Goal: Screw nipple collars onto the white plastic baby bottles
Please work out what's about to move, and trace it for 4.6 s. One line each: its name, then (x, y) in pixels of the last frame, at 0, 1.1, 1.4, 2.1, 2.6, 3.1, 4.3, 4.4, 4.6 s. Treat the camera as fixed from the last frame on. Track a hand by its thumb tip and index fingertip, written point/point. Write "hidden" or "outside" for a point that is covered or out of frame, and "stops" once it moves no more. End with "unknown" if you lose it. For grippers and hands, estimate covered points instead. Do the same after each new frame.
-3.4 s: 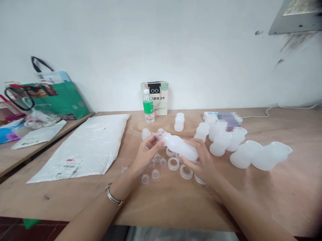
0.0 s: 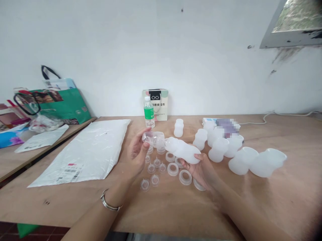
white plastic baby bottle: (183, 150) (187, 155) (164, 128) (136, 130) stops
clear collar with nipple: (164, 143) (166, 150) (140, 128) (134, 121) stops
clear dome cap: (150, 139) (164, 150) (133, 128) (133, 119) stops
translucent collar ring: (185, 177) (185, 177) (185, 177) (185, 177) (185, 178) (183, 173) (171, 156) (170, 156) (170, 160)
clear silicone nipple: (163, 168) (163, 168) (163, 168) (163, 168) (163, 168) hidden (171, 156) (169, 157) (170, 160)
left hand: (150, 143)/(152, 130) (167, 160)/(164, 143) (156, 139)/(125, 117) (138, 127)/(130, 113) (147, 134)/(144, 127) unknown
right hand: (193, 154)/(186, 145) (192, 156)/(190, 150) (197, 162)/(191, 144) (200, 149)/(199, 145) (182, 166)/(184, 166) (185, 179)/(181, 172) (174, 157)/(173, 155) (174, 158)/(175, 158) (173, 159)/(175, 160)

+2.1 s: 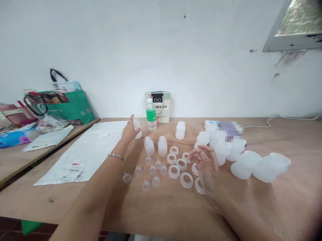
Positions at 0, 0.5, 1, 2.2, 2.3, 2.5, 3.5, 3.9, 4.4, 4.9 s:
white plastic baby bottle: (202, 140) (202, 140) (202, 140) (202, 140) (202, 140) (202, 140) (202, 140) (201, 143) (180, 145) (170, 166)
translucent collar ring: (187, 180) (186, 181) (185, 176) (173, 158) (171, 158) (171, 162) (168, 156) (163, 149) (151, 139) (168, 148)
clear silicone nipple: (164, 170) (164, 170) hidden (173, 158) (171, 159) (171, 162) (168, 156) (163, 148) (151, 136) (168, 143)
left hand: (140, 128)/(133, 115) (149, 136)/(147, 129) unknown
right hand: (202, 152)/(200, 148) (183, 169)/(185, 169) (186, 181)/(182, 175) (176, 159)/(175, 158) (176, 160)/(176, 161) (175, 161)/(176, 163) (180, 153)/(179, 153) (204, 137)/(204, 137) (183, 140)/(190, 132) (165, 163)/(179, 144)

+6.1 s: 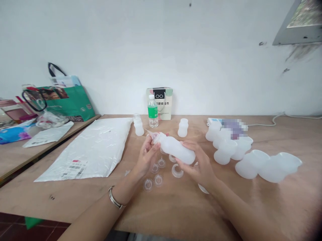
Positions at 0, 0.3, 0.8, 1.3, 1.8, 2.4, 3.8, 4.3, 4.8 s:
white plastic baby bottle: (178, 150) (178, 151) (178, 151) (177, 149) (183, 148) (183, 149) (175, 157) (183, 147) (175, 156)
translucent collar ring: (159, 139) (160, 141) (161, 142) (162, 142) (163, 142) (165, 144) (164, 145) (179, 134) (165, 142)
clear silicone nipple: (154, 137) (155, 139) (156, 140) (157, 140) (158, 141) (160, 143) (160, 142) (177, 129) (161, 139)
clear dome cap: hidden hidden hidden hidden hidden hidden hidden (147, 134) (160, 139)
right hand: (180, 157)/(181, 145) (182, 150)/(180, 150) (179, 160)/(180, 148) (180, 158)/(180, 147) (188, 156)/(179, 150) (194, 148)/(195, 135) (171, 166)/(170, 156) (177, 154)/(178, 146) (171, 166)/(172, 155)

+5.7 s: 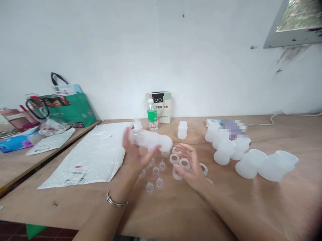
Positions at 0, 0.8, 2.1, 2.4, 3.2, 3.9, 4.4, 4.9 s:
white plastic baby bottle: (156, 141) (134, 138) stops
translucent collar ring: (138, 137) (131, 130) stops
translucent collar ring: (178, 173) (178, 173) (175, 153) (175, 154) (175, 162) (174, 161) (163, 147) (161, 142)
clear silicone nipple: (134, 136) (130, 127) stops
clear silicone nipple: (163, 165) (163, 165) (167, 146) (173, 153) (175, 162) (174, 161) (164, 146) (165, 139)
clear dome cap: (133, 136) (130, 127) stops
left hand: (160, 147)/(126, 127) (139, 137)/(125, 127) (163, 149)/(165, 147) (171, 156)/(174, 154) (179, 168)/(178, 155) (179, 166)/(177, 155) (169, 153)/(165, 138) (163, 145)/(158, 141)
right hand: (174, 164)/(181, 145) (184, 148)/(184, 145) (182, 150)/(177, 150) (180, 152)/(176, 151) (174, 161)/(173, 159) (175, 158)/(175, 160) (186, 139)/(187, 136) (183, 127)/(185, 125)

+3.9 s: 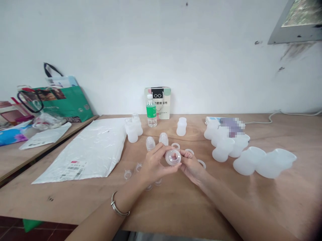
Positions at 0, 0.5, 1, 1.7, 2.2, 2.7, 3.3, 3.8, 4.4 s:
white plastic baby bottle: (182, 127) (182, 127) (183, 125) (179, 147) (180, 156) (179, 155) (178, 161) (181, 164) (181, 156)
translucent collar ring: (173, 157) (162, 143) (160, 138) (161, 137) (166, 143) (165, 142) (166, 148) (167, 149) (174, 140)
clear silicone nipple: (173, 157) (163, 141) (164, 135) (156, 134) (162, 139) (161, 138) (162, 142) (164, 143) (171, 134)
left hand: (178, 162)/(176, 151) (167, 149)/(164, 134) (162, 141)/(157, 137) (159, 138)/(163, 134) (169, 149)/(171, 141) (163, 143)/(160, 130) (169, 154)/(169, 144) (169, 155)/(173, 148) (154, 138)/(154, 130)
right hand: (174, 154)/(173, 156) (185, 135)/(186, 132) (182, 123)/(184, 121) (178, 155)/(177, 142) (177, 160)/(174, 150) (179, 159)/(176, 147) (176, 166)/(176, 158) (180, 166)/(174, 163) (182, 159)/(175, 152)

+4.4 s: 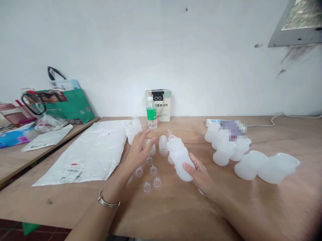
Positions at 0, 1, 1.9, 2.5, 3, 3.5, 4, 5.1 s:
white plastic baby bottle: (181, 160) (178, 158) (146, 134) (126, 144) stops
translucent collar ring: (174, 143) (163, 145) (134, 123) (123, 134) stops
translucent collar ring: (182, 165) (182, 165) (182, 165) (182, 165) (183, 165) (183, 165) (178, 155) (174, 163)
clear silicone nipple: (171, 137) (160, 142) (131, 119) (121, 131) stops
clear silicone nipple: (157, 183) (157, 183) (157, 183) (157, 183) (157, 183) (163, 166) (171, 144) (174, 163)
clear dome cap: (150, 144) hidden (130, 119) (121, 130) stops
right hand: (182, 163)/(175, 156) (177, 167)/(177, 152) (183, 163)/(190, 143) (194, 148)/(195, 140) (181, 165)/(179, 163) (182, 169)/(176, 162) (186, 153)/(179, 152) (179, 165)/(180, 167)

